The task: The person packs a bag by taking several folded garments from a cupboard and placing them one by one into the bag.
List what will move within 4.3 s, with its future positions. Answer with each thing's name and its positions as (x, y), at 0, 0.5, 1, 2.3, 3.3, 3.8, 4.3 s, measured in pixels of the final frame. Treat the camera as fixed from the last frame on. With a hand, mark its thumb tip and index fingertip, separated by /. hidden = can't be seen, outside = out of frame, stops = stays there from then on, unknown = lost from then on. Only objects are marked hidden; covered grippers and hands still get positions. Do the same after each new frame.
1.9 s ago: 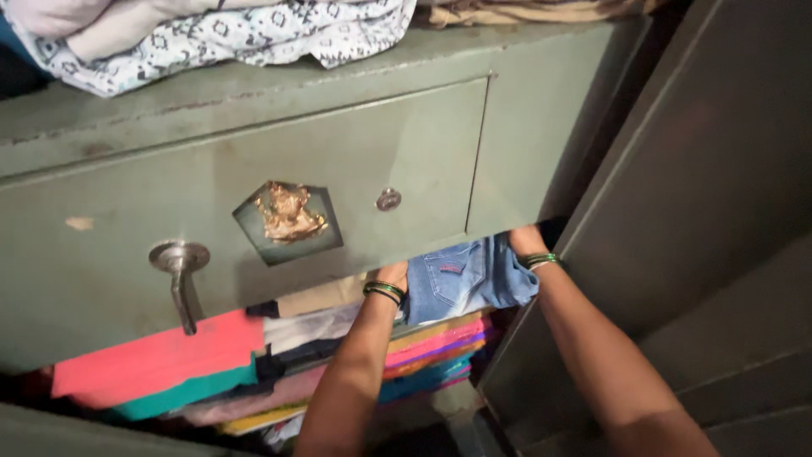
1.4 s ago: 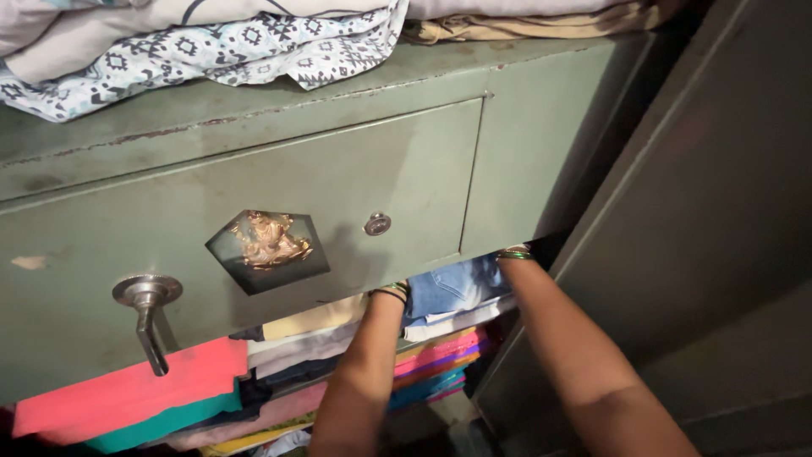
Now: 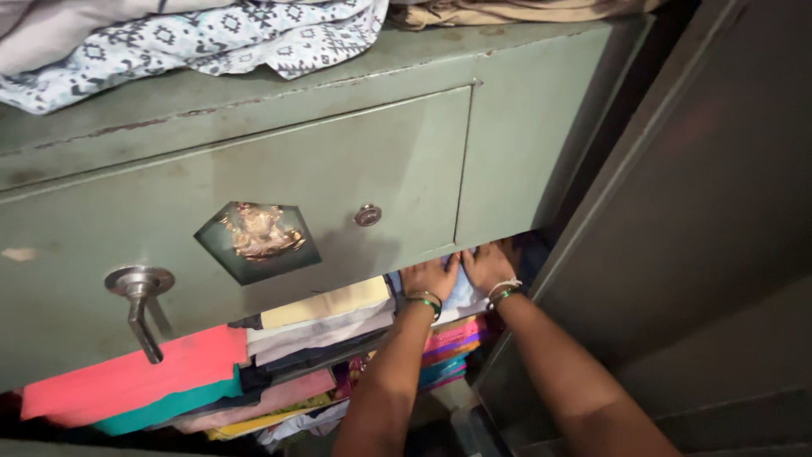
left hand: (458, 253)/(433, 231) (453, 261)/(429, 241) (433, 297)/(417, 266) outside outside outside outside
right hand: (461, 245)/(480, 226) (464, 251)/(470, 233) (439, 287)/(446, 256) outside outside outside outside

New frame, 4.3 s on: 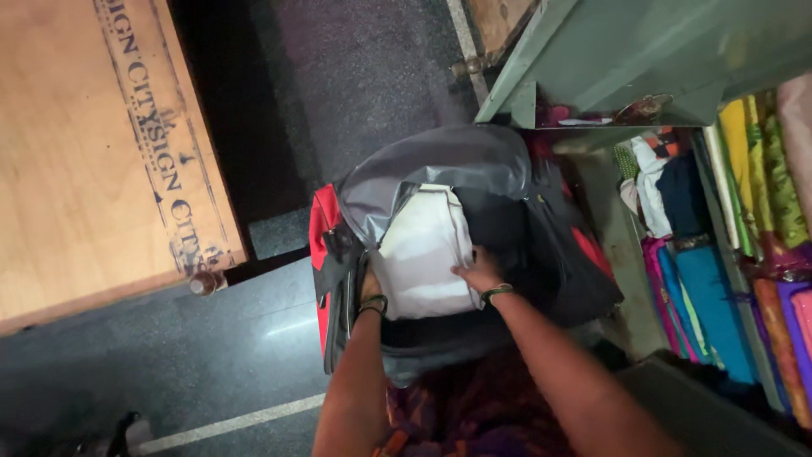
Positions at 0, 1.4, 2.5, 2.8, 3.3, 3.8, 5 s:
folded white garment: (422, 254) (457, 257) (516, 270) (568, 279) (726, 325) outside outside
left hand: (377, 250)/(363, 256) (388, 255)/(406, 255) (440, 285)/(431, 234) (497, 294)/(493, 240) (675, 326)/(688, 274) (799, 374)/outside outside
right hand: (453, 269)/(472, 246) (494, 240)/(484, 245) (594, 304)/(574, 262) (649, 320)/(619, 280) (769, 374)/(724, 329) outside outside

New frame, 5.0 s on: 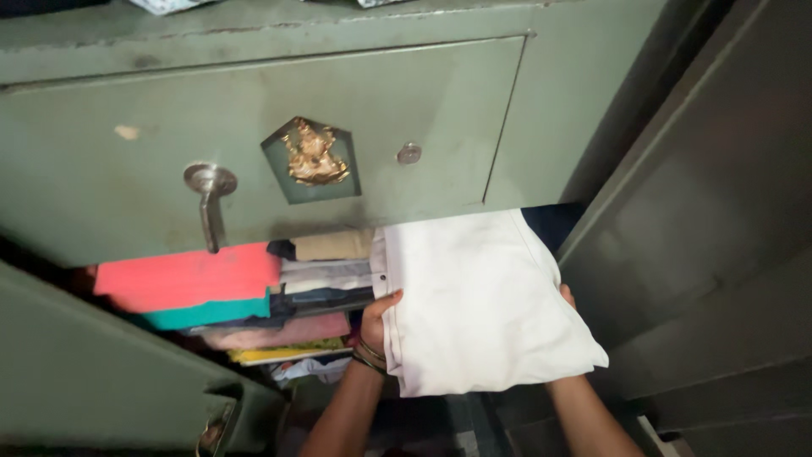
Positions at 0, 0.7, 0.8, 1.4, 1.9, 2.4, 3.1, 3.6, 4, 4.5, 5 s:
folded white garment: (476, 302) (478, 235) (479, 231) (484, 228) (487, 212) (490, 226) (492, 228) (481, 235) (484, 233) (487, 232) (496, 230)
left hand: (398, 294)/(429, 287) (403, 175)/(411, 170) (403, 169)/(409, 164) (408, 166)/(410, 158) (423, 150)/(421, 142) (432, 154)/(428, 146) (429, 150)/(427, 141) (432, 175)/(424, 163) (476, 225)/(453, 197) (467, 209)/(458, 200) (481, 206)/(477, 189)
right hand: (565, 293)/(524, 282) (543, 203)/(510, 195) (541, 203)/(510, 196) (523, 184)/(499, 175) (525, 148)/(505, 138) (524, 198)/(506, 189) (509, 237)/(520, 213) (493, 210)/(502, 187) (513, 202)/(535, 201) (514, 169)/(518, 161) (512, 161)/(515, 151)

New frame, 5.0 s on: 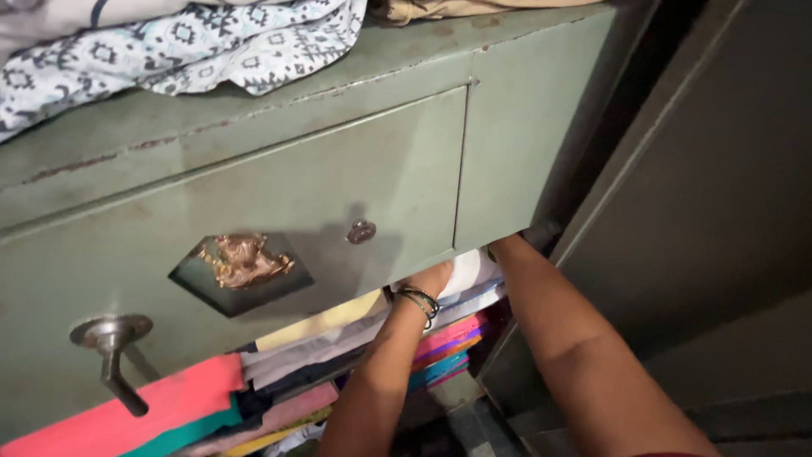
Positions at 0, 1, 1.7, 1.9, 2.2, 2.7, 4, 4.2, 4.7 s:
folded white garment: (467, 269) (449, 273) (448, 277) (427, 275) (434, 277) (426, 311) stops
left hand: (445, 248)/(437, 230) (433, 226)/(430, 216) (445, 297)/(421, 266) (429, 350)/(398, 312) (405, 431)/(367, 400) outside outside outside outside
right hand: (466, 191)/(467, 178) (429, 210)/(432, 196) (419, 223)/(424, 204) (416, 243)/(427, 219) (415, 263)/(428, 234) (426, 321)/(424, 289) outside outside outside

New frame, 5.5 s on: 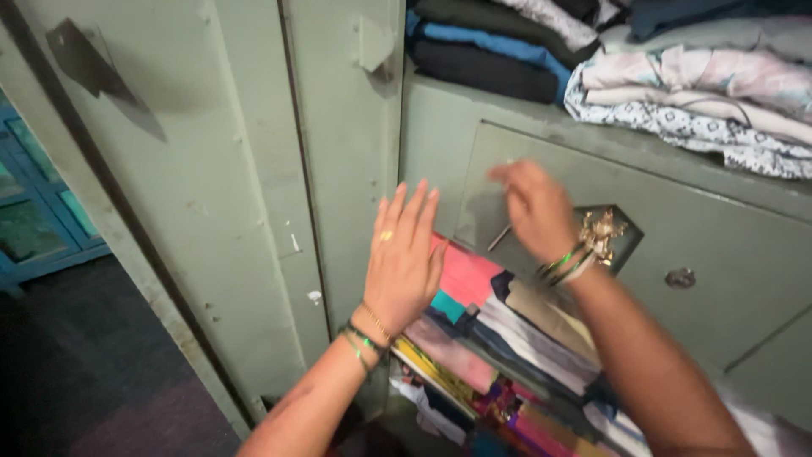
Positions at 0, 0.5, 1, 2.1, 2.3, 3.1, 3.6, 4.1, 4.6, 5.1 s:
folded pink garment: hidden outside outside outside outside (441, 37) (442, 74) (366, 252) (269, 398) outside
left hand: (439, 246)/(430, 193) (508, 14)/outside (505, 6)/outside outside outside (414, 57)/(395, 27) (414, 83)/(406, 49) (324, 259)/(312, 224) (225, 437)/(201, 397) outside
right hand: (516, 190)/(495, 178) outside outside outside outside (515, 37)/(517, 44) (480, 181)/(436, 190) (437, 225)/(393, 220) (312, 360)/(290, 364) outside

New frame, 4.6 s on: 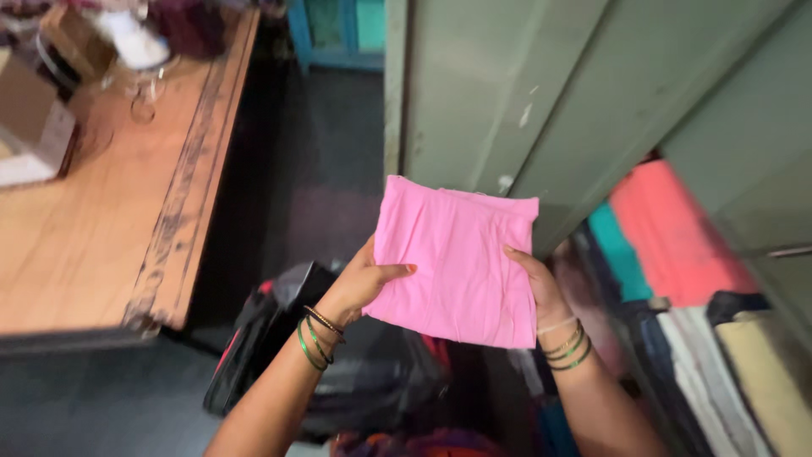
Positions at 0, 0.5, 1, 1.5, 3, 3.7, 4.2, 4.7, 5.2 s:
folded pink garment: (457, 263) (376, 349) (378, 379) (373, 344) (379, 329) (379, 329) (379, 329) hidden hidden
left hand: (413, 269)/(408, 226) (344, 372)/(331, 339) (353, 382)/(343, 382) (381, 370)/(381, 369) (408, 359)/(404, 353) (482, 319)/(481, 305) (607, 277)/(608, 245) outside outside
right hand: (504, 253)/(482, 243) (406, 350)/(399, 335) (403, 375)/(395, 359) (398, 324)/(393, 318) (403, 334)/(394, 321) (488, 319)/(484, 308) (647, 293)/(642, 275) outside unknown

